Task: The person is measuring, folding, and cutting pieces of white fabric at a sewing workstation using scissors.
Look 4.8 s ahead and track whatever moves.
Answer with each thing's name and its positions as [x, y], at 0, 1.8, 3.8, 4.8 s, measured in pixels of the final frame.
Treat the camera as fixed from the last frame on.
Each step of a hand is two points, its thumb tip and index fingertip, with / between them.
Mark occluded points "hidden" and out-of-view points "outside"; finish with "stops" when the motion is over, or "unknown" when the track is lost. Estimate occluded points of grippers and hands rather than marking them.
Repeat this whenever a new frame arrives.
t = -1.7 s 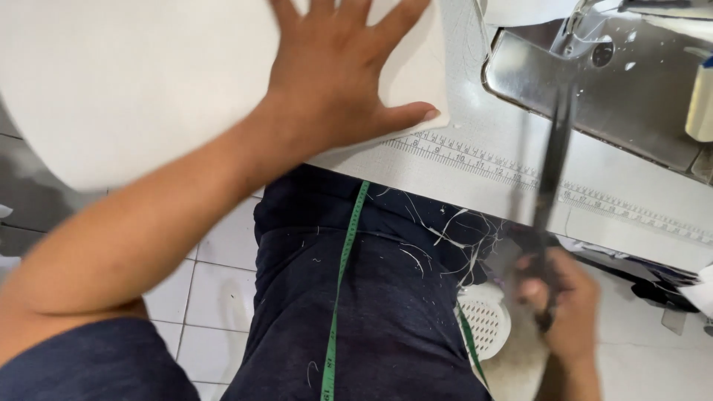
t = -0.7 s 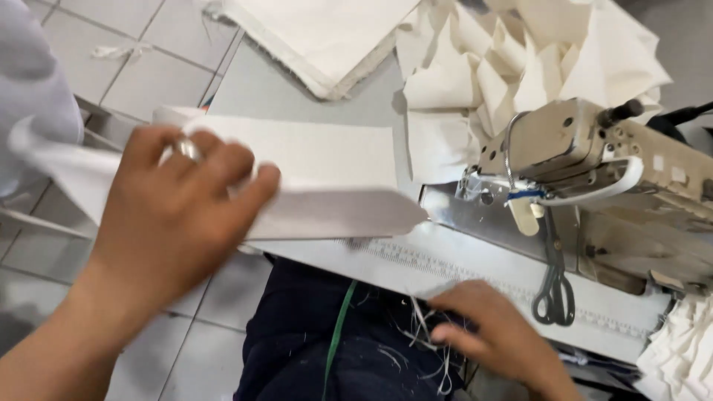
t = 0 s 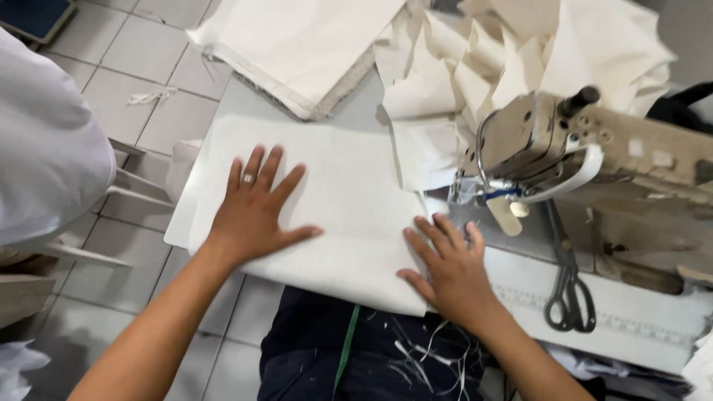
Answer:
large white fabric panel: [312, 212] [299, 206] [290, 193] [290, 193]
small white fabric piece: hidden hidden [676, 329] [365, 231]
left hand: [317, 229]/[302, 163] [386, 267]/[389, 200] [434, 311]/[435, 239] [339, 243]/[342, 240]
right hand: [400, 273]/[406, 231] outside [628, 370]/[623, 364] [404, 260]/[406, 255]

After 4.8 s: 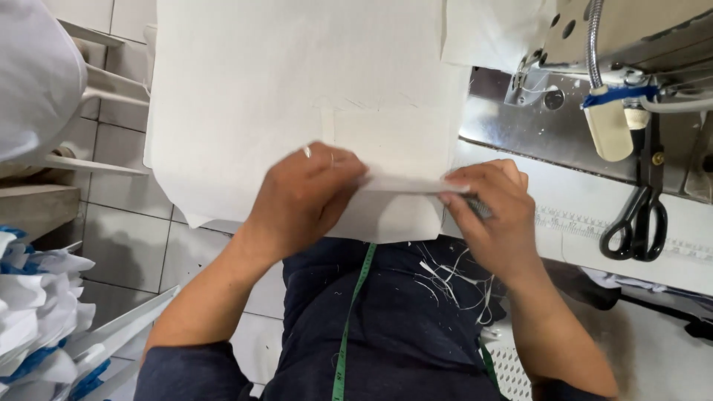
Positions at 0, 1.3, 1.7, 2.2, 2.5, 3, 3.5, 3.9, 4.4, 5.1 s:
black tailor scissors: [649, 173] [649, 173] [648, 194] [496, 284] [437, 266] [427, 256] [529, 243] [650, 173] stops
small white fabric piece: [396, 156] [392, 139] [384, 143] [382, 144] [389, 142] [390, 140] [379, 146] [399, 148] [410, 148] [395, 152]
left hand: [362, 175]/[367, 171] [418, 227]/[424, 165] [425, 233]/[416, 171] [423, 227]/[426, 169] [422, 221]/[427, 169] [421, 219]/[428, 166] [380, 193]/[348, 146] [361, 169]/[336, 145] [354, 165]/[347, 165] [342, 127]/[338, 116]
right hand: [442, 190]/[445, 184] [488, 153]/[511, 129] [624, 233]/[653, 220] [524, 361]/[492, 341] [448, 332]/[427, 326] [425, 312]/[412, 314] [525, 306]/[516, 293] [609, 227]/[641, 206] [451, 216]/[457, 167] [448, 183]/[477, 155]

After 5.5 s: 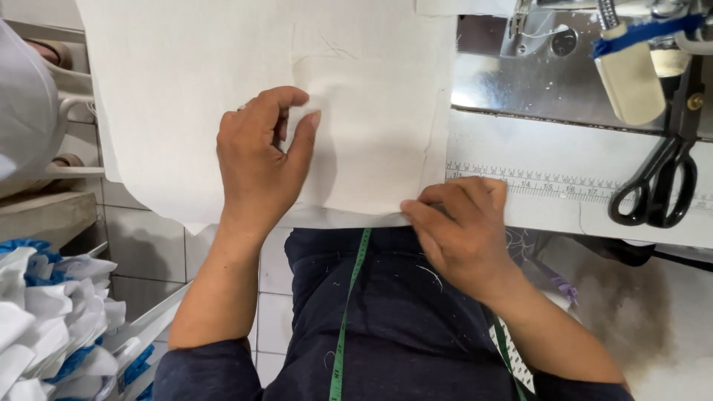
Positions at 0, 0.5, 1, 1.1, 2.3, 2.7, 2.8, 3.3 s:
large white fabric panel: [262, 67] [262, 67] [262, 67] [262, 67] [307, 89] [310, 62] [306, 60] [315, 82]
small white fabric piece: [365, 134] [377, 119] [379, 117] [377, 120] [451, 117] [451, 103] [452, 97] [435, 72]
left hand: [311, 114]/[306, 106] [332, 116]/[319, 99] [331, 110]/[317, 86] [332, 112]/[327, 79] [502, 135]/[506, 25] [493, 130]/[512, 9] unknown
right hand: [408, 202]/[407, 205] [437, 183]/[436, 183] [437, 183]/[435, 182] [437, 187]/[435, 181] [511, 172]/[514, 174] [498, 166]/[508, 163] [491, 165]/[504, 161] [474, 189]/[493, 150]

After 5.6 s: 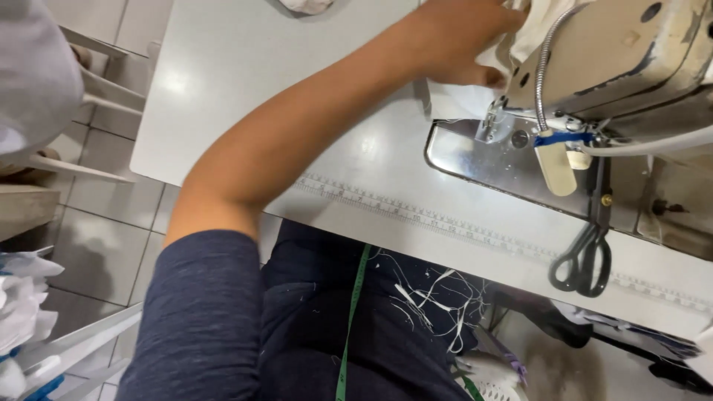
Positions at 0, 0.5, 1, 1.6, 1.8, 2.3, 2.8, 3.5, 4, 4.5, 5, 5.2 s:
black tailor scissors: [598, 212] [598, 212] [598, 212] [598, 212] [598, 212] [598, 212] [598, 212] [598, 212] [572, 239] [586, 251] [390, 236] [393, 232]
large white fabric panel: [474, 95] [447, 70] stops
large white fabric panel: hidden hidden hidden [278, 101] [269, 156] [275, 144] [285, 163] [266, 151] [240, 159] [222, 169] [217, 171] [216, 167]

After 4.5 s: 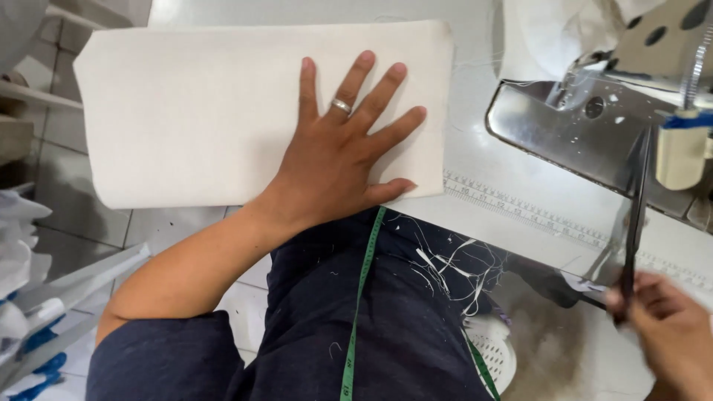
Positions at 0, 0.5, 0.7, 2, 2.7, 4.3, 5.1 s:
black tailor scissors: [635, 228] [449, 208] [453, 204] [467, 161] [444, 246] [489, 259] [635, 204]
large white fabric panel: [262, 117] [253, 119] [250, 113] [250, 111] [258, 107] [258, 103] [268, 72]
left hand: [411, 190]/[421, 116] [411, 203]/[419, 118] [407, 201]/[417, 115] [413, 198]/[421, 112] [419, 153]/[422, 72] [425, 152]/[426, 60] unknown
right hand: [612, 289]/[618, 279] [447, 274]/[437, 275] [436, 267]/[436, 277] [451, 213]/[458, 236] [444, 311]/[436, 309] [486, 338]/[458, 309] [607, 249]/[612, 251]

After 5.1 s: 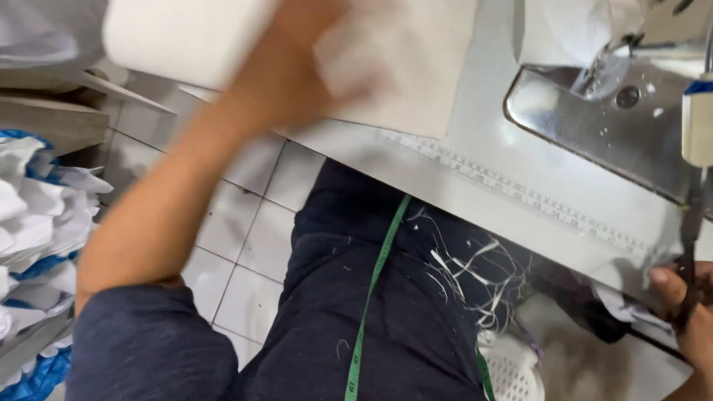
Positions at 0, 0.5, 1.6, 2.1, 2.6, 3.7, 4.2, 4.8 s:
black tailor scissors: [693, 223] outside stops
large white fabric panel: [294, 44] [301, 20] hidden [336, 59] stops
small white fabric piece: hidden hidden hidden hidden outside [394, 122] [396, 96] [395, 97]
right hand: [652, 268]/[659, 271] [599, 212]/[634, 182] unknown

